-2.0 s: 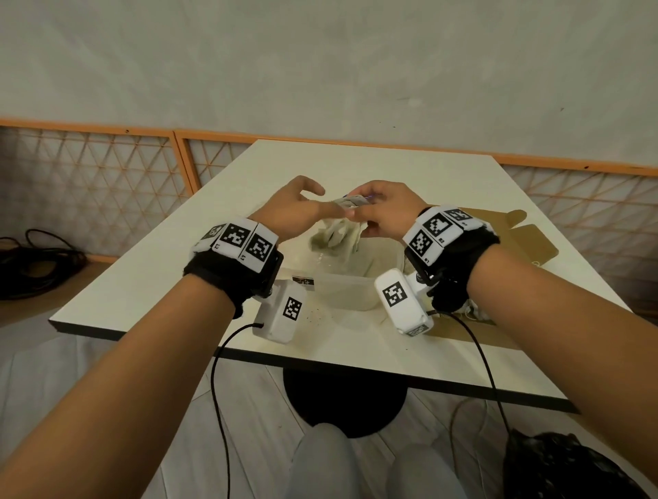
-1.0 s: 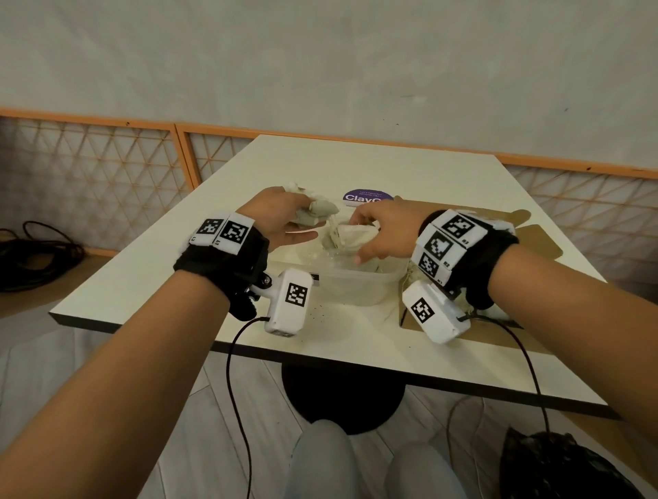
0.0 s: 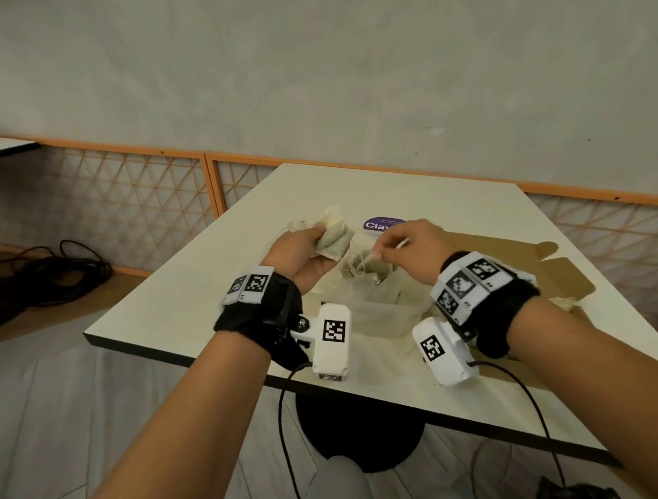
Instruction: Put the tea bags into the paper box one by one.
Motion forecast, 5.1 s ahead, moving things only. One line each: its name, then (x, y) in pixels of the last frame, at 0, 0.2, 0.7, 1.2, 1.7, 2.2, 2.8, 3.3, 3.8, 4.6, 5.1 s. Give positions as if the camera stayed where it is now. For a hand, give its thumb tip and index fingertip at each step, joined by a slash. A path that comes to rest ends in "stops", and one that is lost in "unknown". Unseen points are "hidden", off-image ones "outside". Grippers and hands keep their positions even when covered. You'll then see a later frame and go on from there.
bunch of white tea bags: (329, 235) (330, 230) (340, 231) (381, 223) (489, 270) (497, 298) (484, 303) (489, 284) (482, 277) (483, 276) (484, 302)
white tea bag: hidden hidden hidden hidden hidden hidden (531, 296) (547, 293) (500, 332) (496, 329) (497, 342)
left hand: (325, 225)/(336, 220) (325, 218)/(338, 211) (343, 215)/(350, 212) (384, 202)/(400, 201) (504, 261)/(503, 260) (516, 283)/(512, 281) (511, 278)/(514, 289) (502, 272)/(506, 277) (484, 261)/(489, 261) (482, 263)/(490, 265) (513, 280)/(517, 280)
right hand: (373, 252)/(373, 254) (377, 215)/(380, 214) (369, 262)/(358, 237) (399, 244)/(398, 218) (554, 354)/(547, 353) (518, 287)/(520, 278) (531, 289)/(525, 284) (543, 285)/(542, 281) (506, 322)/(502, 313) (493, 344)/(478, 349) (519, 266)/(526, 268)

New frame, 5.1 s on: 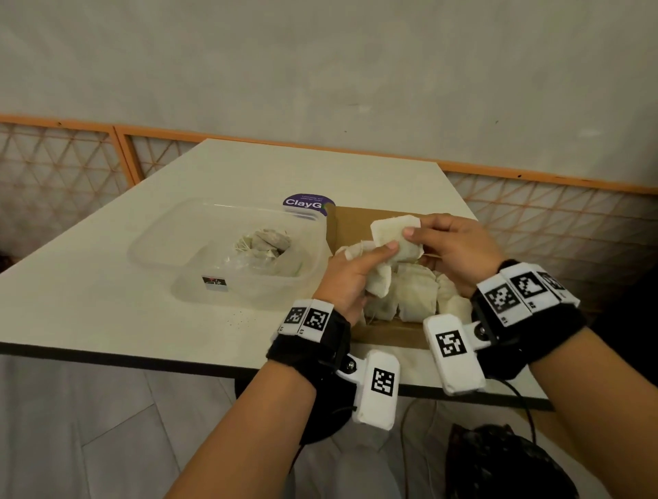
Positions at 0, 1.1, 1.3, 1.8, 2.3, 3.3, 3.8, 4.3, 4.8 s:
white tea bag: (397, 237) (384, 304) stops
white tea bag: hidden hidden hidden (404, 257) (412, 263) (422, 314) stops
white tea bag: hidden hidden hidden hidden hidden (398, 268) (416, 255) (416, 265) (429, 289)
left hand: (395, 245)/(397, 245) (371, 241)/(376, 236) (372, 263)/(383, 244) (377, 237)/(383, 246) (405, 254)/(400, 259) (370, 253)/(394, 251) (372, 258)/(393, 254) (411, 272)/(403, 267) (386, 242)/(387, 251)
right hand: (401, 231)/(404, 233) (411, 318)/(403, 320) (414, 288)/(406, 287) (421, 260)/(426, 258) (410, 262)/(409, 257) (413, 268)/(415, 260) (421, 256)/(430, 252) (428, 250)/(432, 236) (439, 275)/(438, 269)

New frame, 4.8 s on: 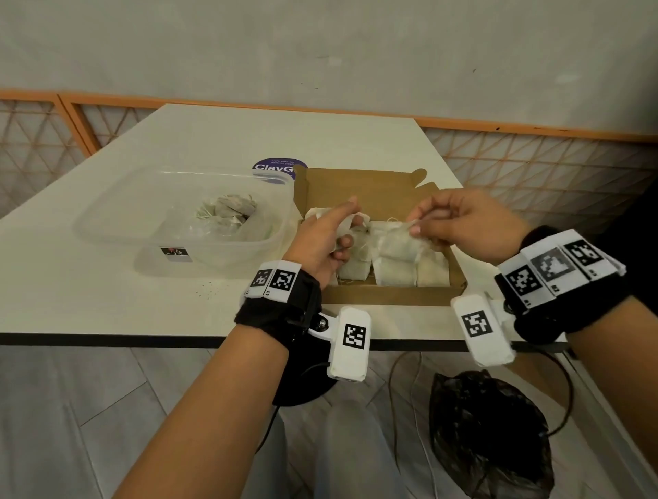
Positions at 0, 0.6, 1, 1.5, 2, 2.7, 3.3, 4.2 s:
white tea bag: (399, 244) (385, 265) (395, 269) hidden hidden hidden hidden hidden
white tea bag: hidden (334, 224) (350, 227) (393, 266) stops
clump of tea bags with strings: (226, 211) (226, 211) (226, 211) (226, 211) (226, 211) (226, 211) (226, 211) (225, 194)
left hand: (355, 200)/(357, 209) (327, 201)/(356, 203) (352, 197)/(384, 195) (337, 184)/(358, 194) (329, 231)/(337, 211) (332, 227)/(335, 217) (205, 167)/(197, 169) (196, 180)/(213, 199)
right hand: (410, 230)/(408, 224) (394, 278)/(389, 280) (350, 222)/(354, 228) (405, 273)/(412, 264) (387, 301)/(378, 281) (444, 263)/(426, 249) (321, 184)/(319, 165) (199, 215)/(207, 175)

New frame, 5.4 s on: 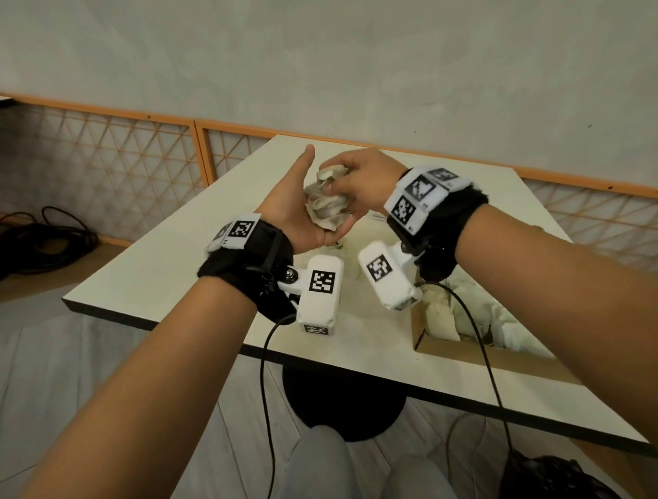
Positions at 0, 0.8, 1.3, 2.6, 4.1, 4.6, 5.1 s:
clump of tea bags with strings: (327, 201) (486, 261) (497, 302) (450, 279) (464, 299) (477, 293) (477, 294)
white tea bag: hidden hidden (534, 292) (474, 313) (480, 329) stops
white tea bag: hidden hidden hidden hidden (492, 282) (509, 273) (567, 344)
left hand: (315, 146)/(355, 176) (495, 224)/(512, 240) (524, 263)/(522, 278) (456, 247)/(461, 248) (493, 287)/(494, 286) (497, 286)/(489, 291) (495, 274)/(496, 286)
right hand: (323, 187)/(315, 174) (597, 323)/(587, 301) (528, 279)/(529, 277) (467, 300)/(462, 291) (496, 279)/(494, 255) (505, 270)/(510, 260) (576, 341)/(579, 333)

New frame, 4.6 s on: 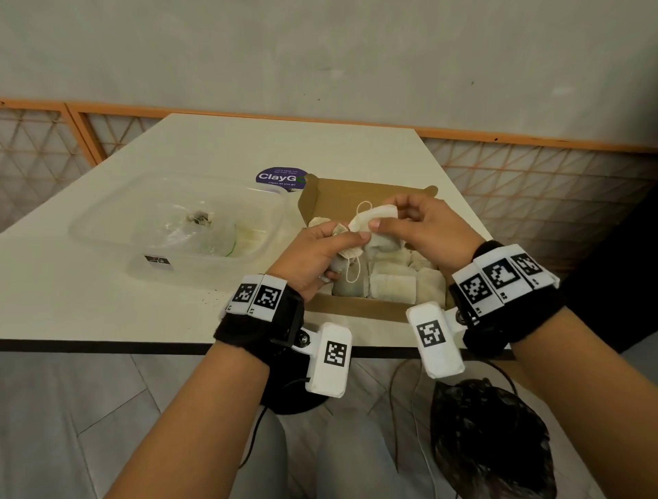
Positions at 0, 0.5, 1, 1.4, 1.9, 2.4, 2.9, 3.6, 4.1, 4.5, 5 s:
clump of tea bags with strings: (347, 247) (347, 247) (318, 234) (321, 234) (333, 234) (333, 240) (334, 237) (337, 245) (330, 240) (335, 244) (344, 222)
white tea bag: (375, 223) (431, 280) (413, 256) (394, 281) stops
white tea bag: hidden hidden hidden hidden hidden (354, 222) (358, 226) (435, 270) (433, 288) hidden hidden
white tea bag: hidden hidden hidden hidden hidden hidden hidden hidden hidden (352, 226) (381, 225)
left hand: (366, 237)/(355, 243) (363, 226)/(361, 237) (319, 198)/(331, 204) (319, 200)/(326, 210) (337, 226)/(345, 209) (348, 227)/(349, 224) (355, 231)/(350, 229) (347, 210)/(353, 222) (333, 212)/(342, 218) (339, 233)/(347, 226) (347, 218)/(346, 222)
right hand: (368, 221)/(374, 211) (436, 276)/(437, 268) (420, 251)/(422, 246) (400, 273)/(402, 249) (336, 240)/(343, 205) (360, 195)/(360, 194) (366, 203)/(373, 198) (438, 261)/(439, 252) (426, 287)/(427, 279) (354, 232)/(362, 238) (393, 217)/(399, 220)

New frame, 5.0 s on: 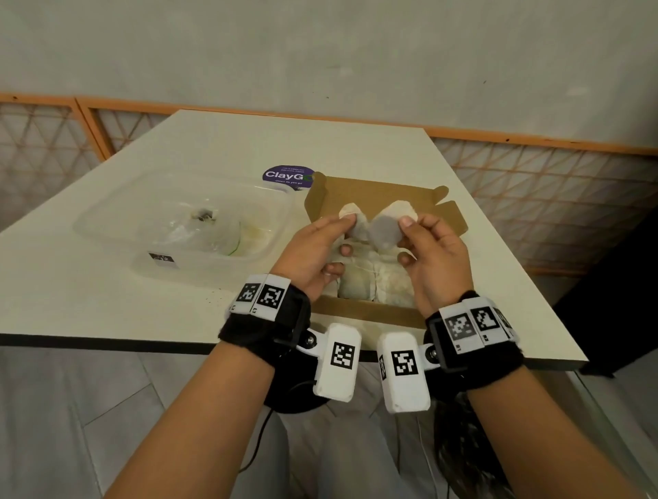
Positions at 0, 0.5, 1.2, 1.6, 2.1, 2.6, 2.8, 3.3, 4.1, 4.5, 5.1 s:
clump of tea bags with strings: (352, 222) (328, 216) (299, 213) (314, 220) (332, 236) (348, 225) (344, 220) (355, 216) (351, 251) (344, 246) (346, 244)
white tea bag: (390, 226) (350, 275) (322, 275) (318, 280) (323, 281) (323, 281) (323, 281) hidden hidden hidden hidden
white tea bag: hidden hidden hidden hidden (359, 215) (375, 216) (393, 222) (404, 215) (449, 257) (439, 286) (434, 291)
left hand: (354, 219)/(354, 223) (324, 202)/(324, 211) (296, 198)/(294, 207) (310, 208)/(309, 214) (352, 208)/(350, 216) (375, 216)/(366, 214) (376, 229)/(370, 216) (395, 208)/(370, 189) (375, 227)/(373, 226) (360, 223)/(359, 220) (354, 214)/(360, 220)
right hand: (402, 219)/(409, 221) (353, 262)/(356, 258) (323, 265)/(328, 261) (325, 283)/(323, 290) (363, 208)/(369, 204) (381, 201)/(383, 198) (390, 202)/(392, 204) (414, 195)/(417, 195) (447, 258)/(453, 253) (441, 278)/(441, 255) (436, 281)/(430, 277)

